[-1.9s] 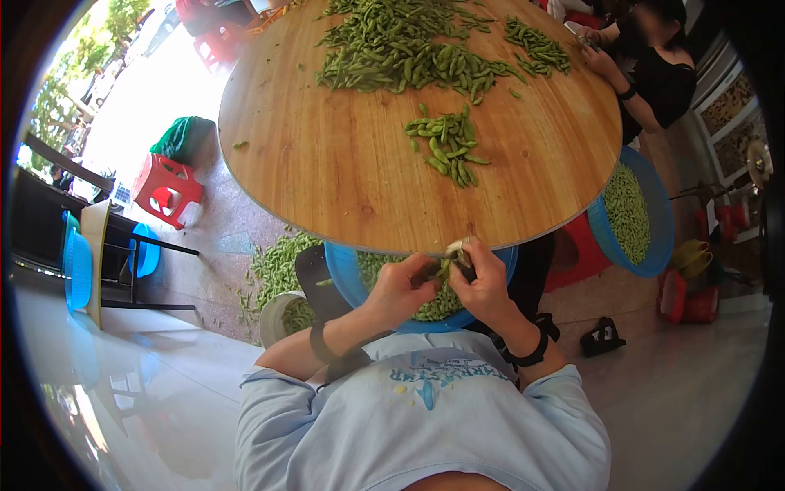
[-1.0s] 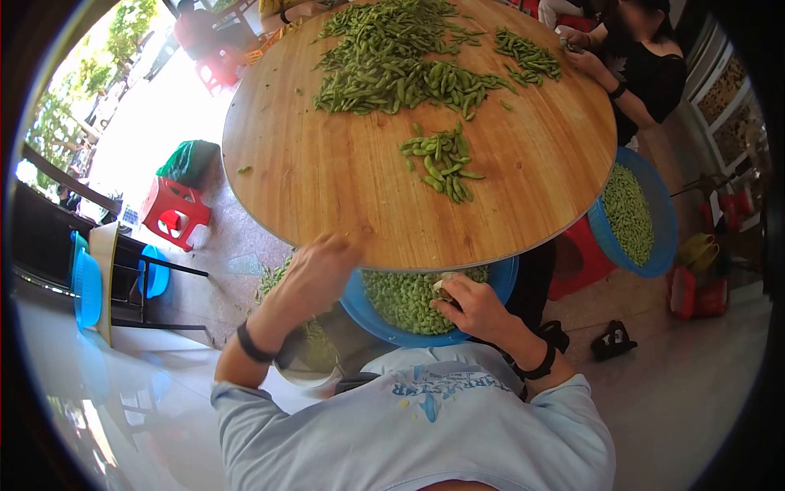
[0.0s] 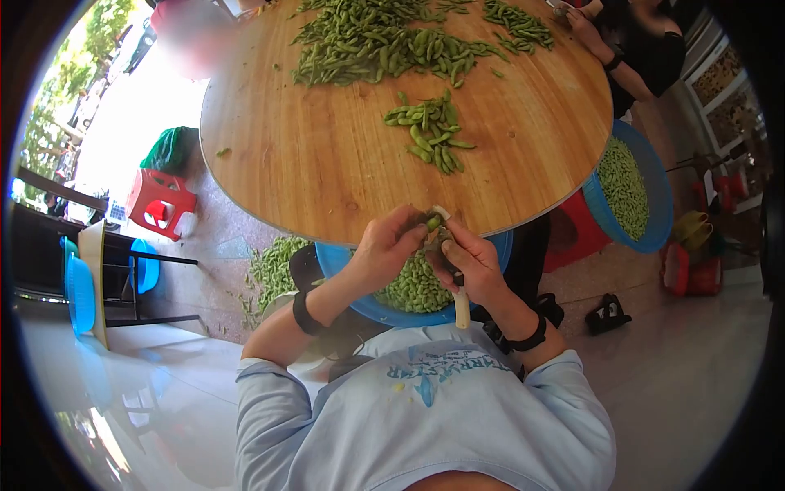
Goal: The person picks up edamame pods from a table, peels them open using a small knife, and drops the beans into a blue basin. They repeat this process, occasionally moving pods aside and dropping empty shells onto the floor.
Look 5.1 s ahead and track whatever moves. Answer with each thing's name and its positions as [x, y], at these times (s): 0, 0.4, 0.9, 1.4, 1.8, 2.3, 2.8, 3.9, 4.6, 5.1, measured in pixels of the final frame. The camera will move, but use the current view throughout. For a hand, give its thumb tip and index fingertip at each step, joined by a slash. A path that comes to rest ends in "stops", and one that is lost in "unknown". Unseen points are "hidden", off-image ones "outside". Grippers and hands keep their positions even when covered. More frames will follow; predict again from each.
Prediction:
small knife with cream handle: [460, 292] [456, 291] [463, 255] [452, 262] [469, 255] [463, 287] [453, 293] [465, 315] [464, 308] [454, 308]
green edamame pod: [433, 223] [430, 230] [443, 238] hidden hidden hidden hidden hidden hidden hidden
green edamame pod: hidden hidden hidden hidden [412, 135] [443, 202] [430, 218] [445, 263] [440, 246] [426, 236]
left hand: [422, 232]/[426, 228] [418, 231]/[421, 228] [432, 241]/[435, 242] [377, 186]/[384, 177] [416, 144]/[402, 139] [428, 220]/[424, 205] [420, 233]/[419, 222] [421, 261]/[420, 254] [415, 240]/[433, 250] [420, 252]/[423, 232]
right hand: [448, 244]/[430, 216] [442, 247]/[430, 218] [438, 252]/[445, 225] [434, 267]/[435, 250] [451, 256]/[450, 239] [458, 227]/[438, 218] [447, 232]/[427, 225] [463, 264]/[433, 265] [458, 250]/[433, 242] [443, 242]/[430, 244]

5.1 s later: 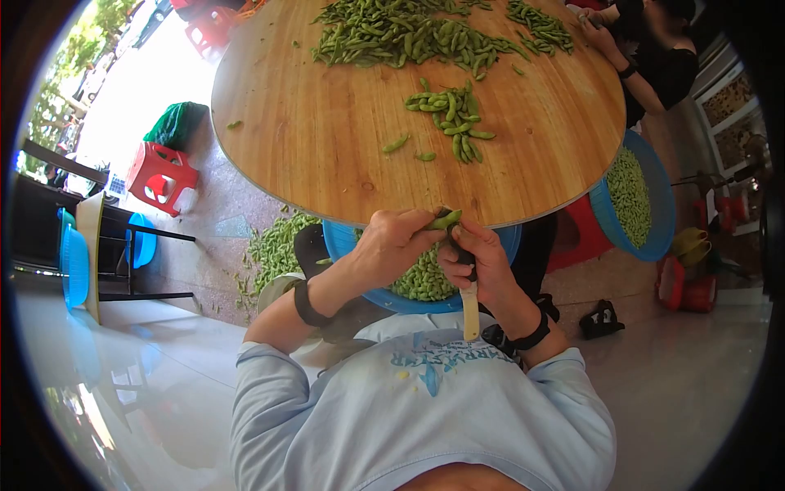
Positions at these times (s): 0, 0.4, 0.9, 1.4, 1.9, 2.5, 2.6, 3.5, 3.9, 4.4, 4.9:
small knife with cream handle: [469, 295] [471, 285] [464, 253] [451, 262] [440, 264] [474, 282] [470, 278] [460, 282] [464, 282] [478, 289] [473, 281]
green edamame pod: [445, 221] [446, 223] [448, 242] [434, 266] hidden hidden hidden hidden hidden hidden hidden
short green edamame pod: [426, 156] [426, 156] [426, 156] [426, 156] [426, 156] [410, 165] [424, 183] [440, 219] [441, 226] [456, 225] [454, 235]
left hand: [438, 237]/[443, 217] [433, 229]/[433, 248] [435, 262]/[429, 262] [420, 289]/[414, 288] [395, 206]/[397, 190] [415, 172]/[418, 164] [428, 193]/[431, 185] [427, 224]/[430, 221] [428, 222]/[433, 218] [440, 221]/[441, 217] [439, 227]/[445, 225]
right hand: [462, 228]/[450, 229] [457, 233]/[443, 223] [449, 255]/[451, 220] [450, 263]/[445, 249] [429, 271]/[430, 257] [456, 240]/[443, 221] [461, 226]/[443, 208] [450, 239]/[434, 213] [453, 237]/[435, 221] [468, 237]/[448, 223] [459, 251]/[445, 227]

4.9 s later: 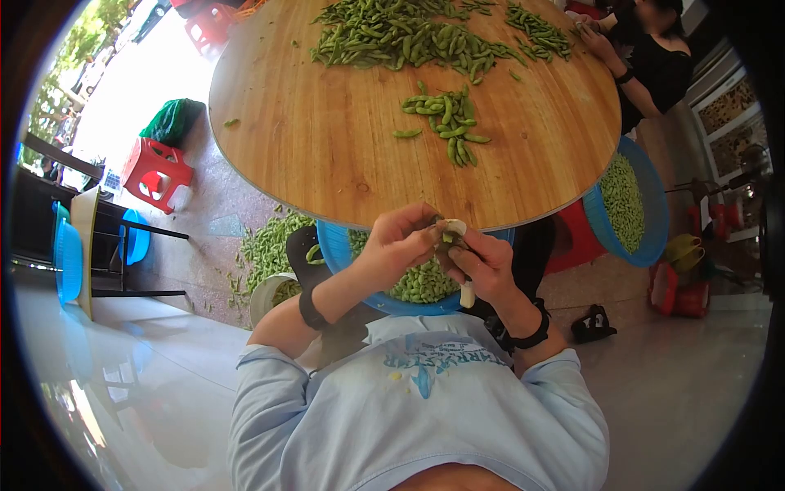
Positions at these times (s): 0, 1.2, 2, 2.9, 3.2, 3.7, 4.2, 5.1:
small knife with cream handle: [466, 282] [444, 263] [466, 284] [469, 287] [467, 289] [470, 293] [470, 294] [451, 245]
green edamame pod: [407, 134] [407, 134] [444, 209] [448, 213] [448, 218] [448, 228] [450, 224] [428, 250]
left hand: [434, 229]/[439, 227] [391, 177]/[384, 166] [435, 213]/[439, 208] [435, 223]/[441, 220] [434, 226]/[442, 222] [432, 233]/[438, 229] [432, 236]/[435, 222] [413, 271]/[420, 258]
right hand: [453, 253]/[439, 229] [433, 268]/[430, 244] [461, 229]/[444, 206] [464, 235]/[445, 212] [461, 241]/[443, 211] [460, 242]/[441, 226] [461, 234]/[445, 230] [445, 248]/[444, 229]

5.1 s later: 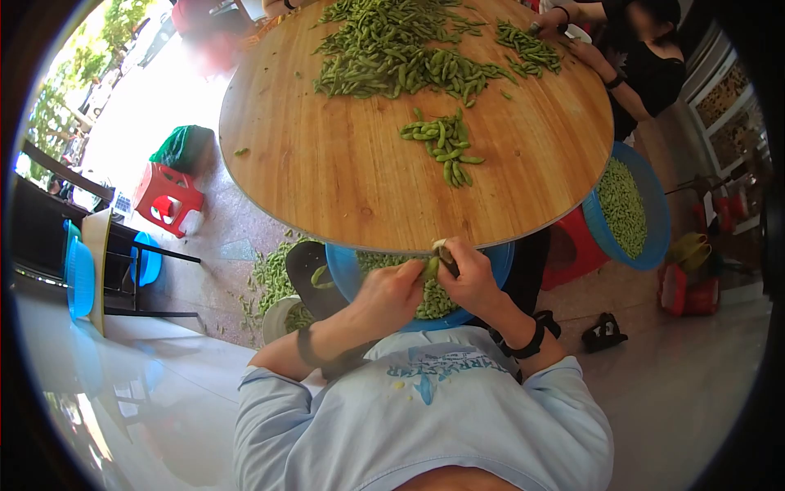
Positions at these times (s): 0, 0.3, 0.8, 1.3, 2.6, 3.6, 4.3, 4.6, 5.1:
small knife with cream handle: [449, 261] [449, 272] [455, 273] [452, 268] [467, 289] [478, 309] [475, 267] [461, 271] [454, 279]
green edamame pod: hidden hidden hidden [476, 156] [450, 232] [444, 257] [444, 256] [441, 262] [393, 265]
small bunch of edamame pods: [445, 144] [445, 144] [448, 146] [401, 145] [393, 156] stops
left hand: [414, 286]/[420, 274] [334, 272]/[341, 257] [461, 126]/[459, 119] [473, 161]/[468, 155] [440, 235]/[442, 224] [438, 267]/[442, 250] [428, 267]/[428, 248] [427, 271]/[425, 247] [380, 268]/[380, 256]
right hand: [443, 265]/[441, 246] [435, 279]/[438, 263] [439, 280]/[442, 262] [445, 275]/[440, 251] [463, 250]/[449, 220] [465, 264]/[446, 252] [461, 266]/[464, 246] [445, 273]/[447, 254] [443, 280]/[440, 264]

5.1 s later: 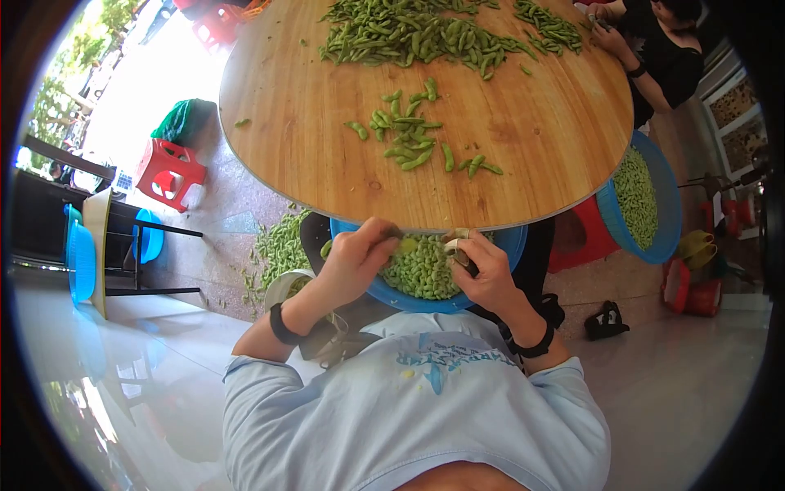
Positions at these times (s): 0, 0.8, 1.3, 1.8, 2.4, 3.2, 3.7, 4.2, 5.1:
small knife with cream handle: [467, 263] [490, 281] [482, 289] [487, 297] [477, 297] [476, 244] [465, 259] [479, 258] [479, 282]
green edamame pod: [448, 157] [464, 148] [471, 215] [470, 229] [458, 224] [457, 230] [359, 306] hidden hidden
green edamame pod: [475, 164] [475, 164] [475, 164] [475, 164] [475, 164] [475, 164] [475, 164] [479, 161] [466, 202]
left hand: [388, 248]/[389, 235] [452, 153]/[466, 145] [453, 222]/[454, 222] [449, 230]/[452, 233] [446, 237]/[451, 225] [446, 246]/[445, 248] [349, 279]/[354, 267] [469, 167]/[473, 158] [452, 210]/[456, 209]
right hand: [456, 263]/[453, 245] [488, 239]/[480, 211] [486, 235]/[466, 213] [483, 241]/[462, 225] [473, 235]/[460, 231] [461, 239]/[469, 208] [460, 265]/[460, 247] [468, 260]/[471, 241] [481, 223]/[461, 201]

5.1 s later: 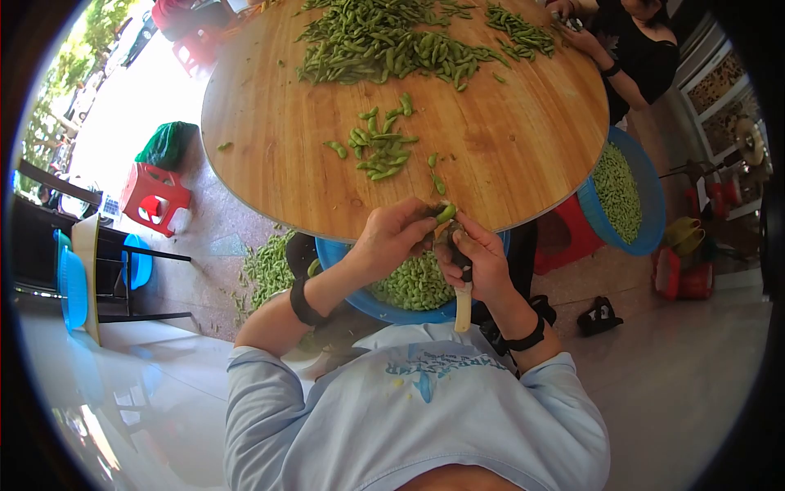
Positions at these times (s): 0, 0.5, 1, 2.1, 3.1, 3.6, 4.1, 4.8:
small knife with cream handle: [464, 290] [467, 294] [465, 301] [445, 271] [470, 285] [461, 287] [458, 258] [469, 255]
green edamame pod: [445, 214] [447, 225] [443, 230] hidden hidden hidden hidden hidden
small green edamame pod: [433, 160] [433, 160] [433, 160] [433, 160] [465, 216] [442, 225] [438, 241] hidden
left hand: [432, 222]/[436, 221] [430, 231]/[433, 230] [430, 240]/[430, 226] [334, 301]/[336, 295] [452, 222]/[452, 221] [433, 232]/[434, 225] [439, 242]/[443, 239] [435, 204]/[443, 193]
right hand: [461, 233]/[440, 212] [460, 238]/[440, 224] [458, 237]/[446, 233] [440, 275]/[440, 258] [469, 235]/[455, 211] [453, 243]/[440, 217] [447, 256]/[444, 234] [454, 257]/[455, 243]

